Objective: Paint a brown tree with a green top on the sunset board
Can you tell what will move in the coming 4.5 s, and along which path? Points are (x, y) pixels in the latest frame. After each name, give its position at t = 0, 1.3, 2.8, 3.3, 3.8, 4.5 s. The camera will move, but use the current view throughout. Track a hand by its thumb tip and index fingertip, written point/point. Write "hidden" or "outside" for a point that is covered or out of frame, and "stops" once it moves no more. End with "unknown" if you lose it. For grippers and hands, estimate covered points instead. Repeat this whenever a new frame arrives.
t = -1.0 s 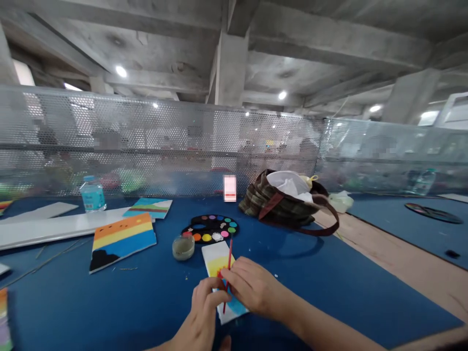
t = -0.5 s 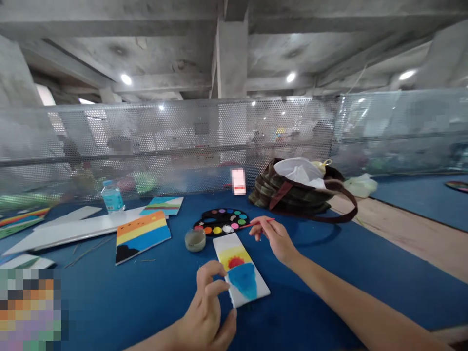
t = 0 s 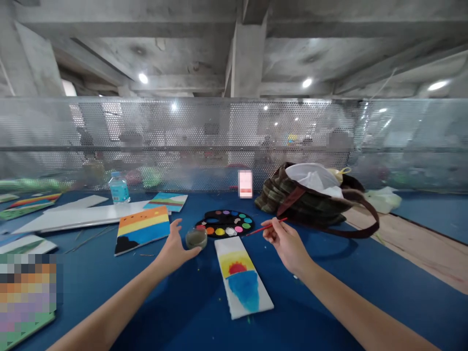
red paintbrush: (264, 228) (212, 217) (209, 243) (207, 237) (201, 249) (209, 241)
small clear water cup: (196, 240) (199, 247) (205, 259) (205, 261) stops
left hand: (196, 241)/(183, 218) (202, 259)/(199, 233) (207, 278)/(208, 249) (208, 282)/(209, 251) (208, 281)/(209, 253) (208, 285)/(209, 255)
right hand: (271, 217)/(264, 226) (213, 211)/(208, 220) (204, 233)/(210, 246) (204, 235)/(208, 248) (202, 241)/(206, 255) (203, 238)/(209, 251)

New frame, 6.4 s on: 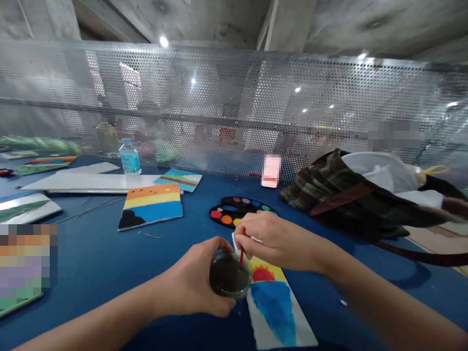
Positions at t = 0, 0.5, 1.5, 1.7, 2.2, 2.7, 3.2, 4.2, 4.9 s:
red paintbrush: (242, 251) (229, 259) (232, 247) (234, 259) (232, 242) (253, 234) (260, 233) (232, 201) (209, 197)
small clear water cup: (230, 276) (230, 276) (228, 269) (228, 268) (227, 270) (223, 260) (221, 257) (206, 232) (202, 231)
black paint palette: (243, 211) (243, 211) (243, 211) (243, 211) (243, 211) (243, 211) (243, 211) (243, 211) (231, 203)
left hand: (231, 308)/(234, 261) (231, 307)/(233, 265) (229, 299)/(231, 256) (230, 298)/(231, 255) (229, 296)/(230, 254) (226, 283)/(225, 244) (225, 277)/(221, 241) (209, 237)/(204, 222) (204, 230)/(200, 221)
right hand: (235, 242)/(241, 262) (231, 249)/(235, 273) (235, 240)/(240, 266) (234, 246)/(237, 272) (233, 238)/(236, 261) (257, 228)/(259, 249) (263, 223)/(261, 243) (230, 211)/(231, 214) (213, 223)/(213, 207)

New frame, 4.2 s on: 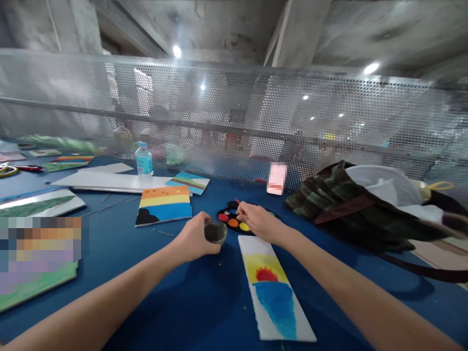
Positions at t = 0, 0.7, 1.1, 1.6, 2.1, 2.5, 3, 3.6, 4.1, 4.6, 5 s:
red paintbrush: (240, 206) (217, 201) (242, 201) (244, 199) (269, 211) (287, 226) (275, 240) (234, 222) (230, 223) (243, 219) (249, 225)
small clear water cup: (215, 233) (211, 231) (212, 233) (213, 233) (217, 236) (219, 238) (223, 244) (221, 242) (222, 240) (222, 240) (225, 241)
black paint palette: (245, 216) (239, 208) (247, 202) (250, 200) (252, 208) (257, 204) stops
narrow board with red sun and blue sea: (272, 285) (272, 285) (272, 285) (272, 285) (272, 285) (272, 285) (255, 255) stops
left hand: (219, 237)/(213, 224) (214, 231)/(210, 222) (214, 232)/(210, 222) (215, 233)/(211, 223) (219, 243)/(216, 225) (222, 250)/(220, 226) (224, 258)/(223, 231) (222, 257)/(222, 230) (223, 257)/(222, 231) stops
right hand: (238, 215)/(238, 217) (221, 225)/(221, 210) (257, 219)/(250, 210) (240, 207)/(239, 202) (276, 222)/(267, 217) (293, 288)/(291, 249) (279, 305)/(273, 262) (234, 215)/(229, 230) (227, 213)/(228, 235) (242, 213)/(246, 232) (248, 226)/(243, 236)

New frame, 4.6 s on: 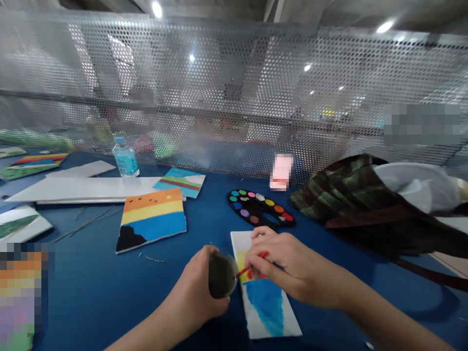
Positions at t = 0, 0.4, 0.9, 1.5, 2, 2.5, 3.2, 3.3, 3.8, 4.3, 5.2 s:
red paintbrush: (251, 266) (259, 274) (271, 214) (275, 216) (244, 237) (267, 209) stops
small clear water cup: (222, 275) (226, 274) (226, 276) (224, 270) (224, 257) (227, 253) stops
left hand: (224, 298)/(221, 257) (228, 296)/(223, 254) (229, 294)/(221, 249) (225, 287)/(219, 244) (227, 274)/(217, 233) (223, 273)/(219, 242) (225, 286)/(240, 280) (226, 287)/(241, 281) (239, 297)/(249, 301) (234, 307)/(253, 298) (234, 292)/(240, 275)
right hand: (249, 260)/(256, 284) (259, 280)/(252, 291) (278, 209)/(270, 214) (279, 210)/(273, 218) (245, 228)/(241, 243) (268, 200)/(268, 211) stops

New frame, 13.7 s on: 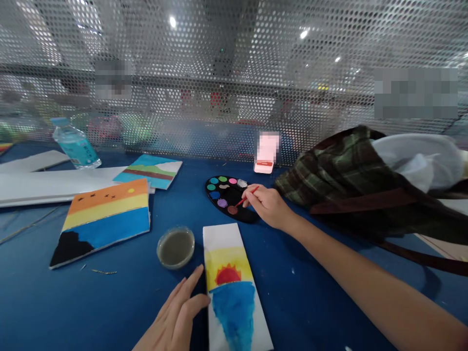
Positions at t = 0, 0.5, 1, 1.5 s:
red paintbrush: (246, 197) (246, 197) (249, 197) (274, 187)
left hand: outside/(212, 302) (204, 332)/(214, 287) (203, 328)/(213, 294) (207, 328)/(214, 299)
right hand: (249, 191)/(247, 207) (247, 193)/(244, 206) (250, 188)/(247, 200) (277, 176)/(279, 185)

